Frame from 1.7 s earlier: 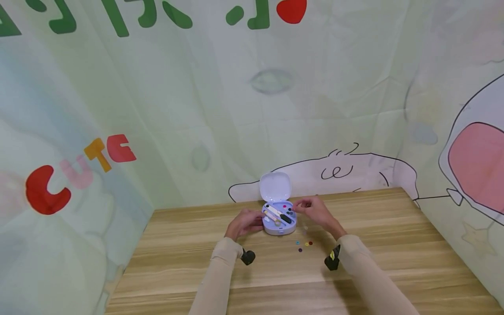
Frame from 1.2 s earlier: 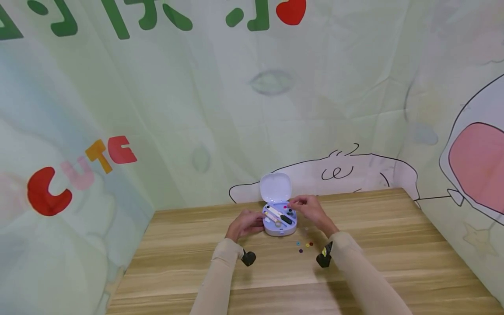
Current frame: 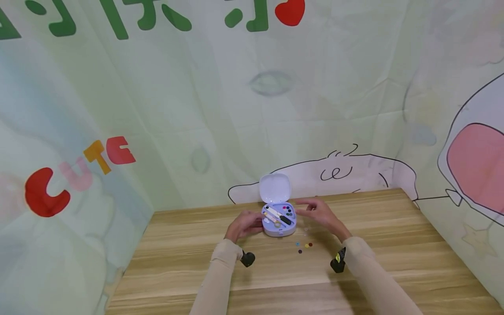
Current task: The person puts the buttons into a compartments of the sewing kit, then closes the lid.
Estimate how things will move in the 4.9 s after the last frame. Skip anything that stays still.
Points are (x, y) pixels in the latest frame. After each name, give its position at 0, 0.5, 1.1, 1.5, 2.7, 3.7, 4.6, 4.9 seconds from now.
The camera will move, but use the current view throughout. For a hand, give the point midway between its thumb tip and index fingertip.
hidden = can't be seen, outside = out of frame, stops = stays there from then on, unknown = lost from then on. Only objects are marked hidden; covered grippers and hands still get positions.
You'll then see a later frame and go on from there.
small translucent button: (305, 229) (305, 229) (305, 229) (305, 229) (306, 228) (301, 214) (292, 206) (289, 204)
right hand: (286, 206) (294, 219) (296, 227) (296, 227) (296, 227) (291, 213) (281, 205) (278, 202)

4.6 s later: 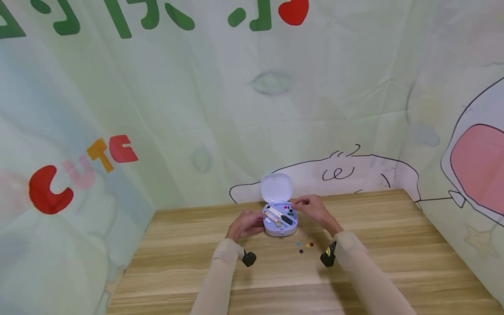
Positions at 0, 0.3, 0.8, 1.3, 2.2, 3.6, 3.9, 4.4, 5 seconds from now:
right hand: (282, 205) (280, 202) (278, 200) (282, 200) (292, 217) (294, 233) stops

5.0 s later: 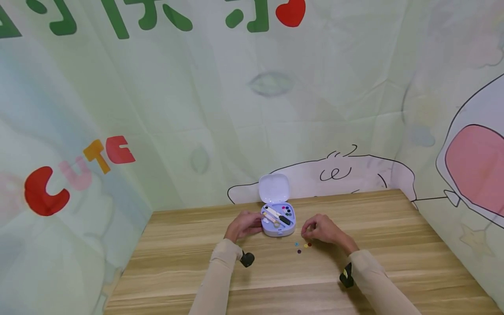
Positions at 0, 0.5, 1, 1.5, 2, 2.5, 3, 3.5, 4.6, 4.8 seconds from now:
small clear button: (303, 236) (303, 230) (301, 223) (296, 214) (292, 208) (286, 206) (283, 204) hidden hidden hidden
right hand: (292, 233) (293, 227) (291, 219) (286, 211) (282, 206) (275, 203) (273, 201) (277, 197) (290, 220) (292, 227)

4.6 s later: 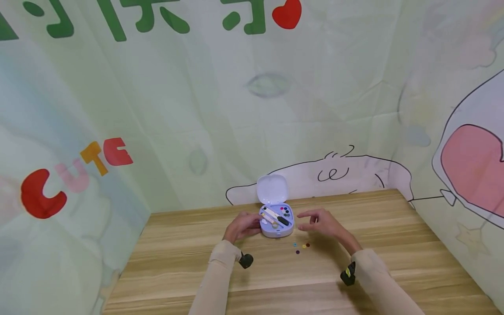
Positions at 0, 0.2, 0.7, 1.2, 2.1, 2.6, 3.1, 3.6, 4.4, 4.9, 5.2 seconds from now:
dark red button: (308, 245) (308, 245) (308, 245) (307, 245) (307, 245) (308, 245) (307, 242) (301, 227) (291, 212) (289, 209) (288, 208)
right hand: (288, 221) (290, 228) (295, 240) (296, 244) (297, 244) (297, 244) (297, 239) (290, 224) (281, 210) (278, 207) (278, 205)

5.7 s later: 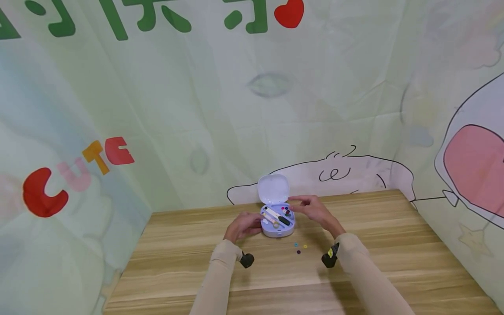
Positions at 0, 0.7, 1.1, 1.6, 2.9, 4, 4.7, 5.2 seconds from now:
yellow button: (305, 246) (305, 246) (305, 246) (305, 246) (304, 245) (304, 245) (301, 234) (294, 222)
right hand: (280, 203) (287, 215) (288, 227) (292, 240) (294, 243) (295, 242) (289, 230) (283, 219)

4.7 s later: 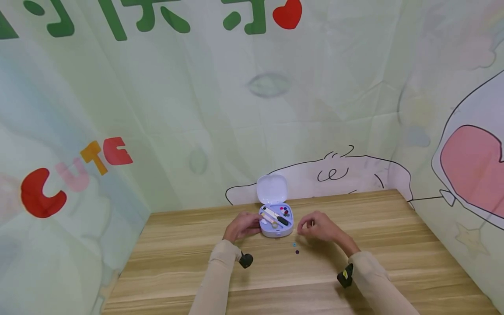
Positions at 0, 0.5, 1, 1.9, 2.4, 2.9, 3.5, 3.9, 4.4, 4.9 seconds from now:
yellow button: (299, 234) (293, 222) (288, 213) (286, 210) (285, 210) hidden hidden hidden hidden hidden
right hand: (288, 230) (282, 219) (279, 210) (276, 207) (275, 204) (279, 206) (283, 218) (284, 227) (284, 236) (283, 240)

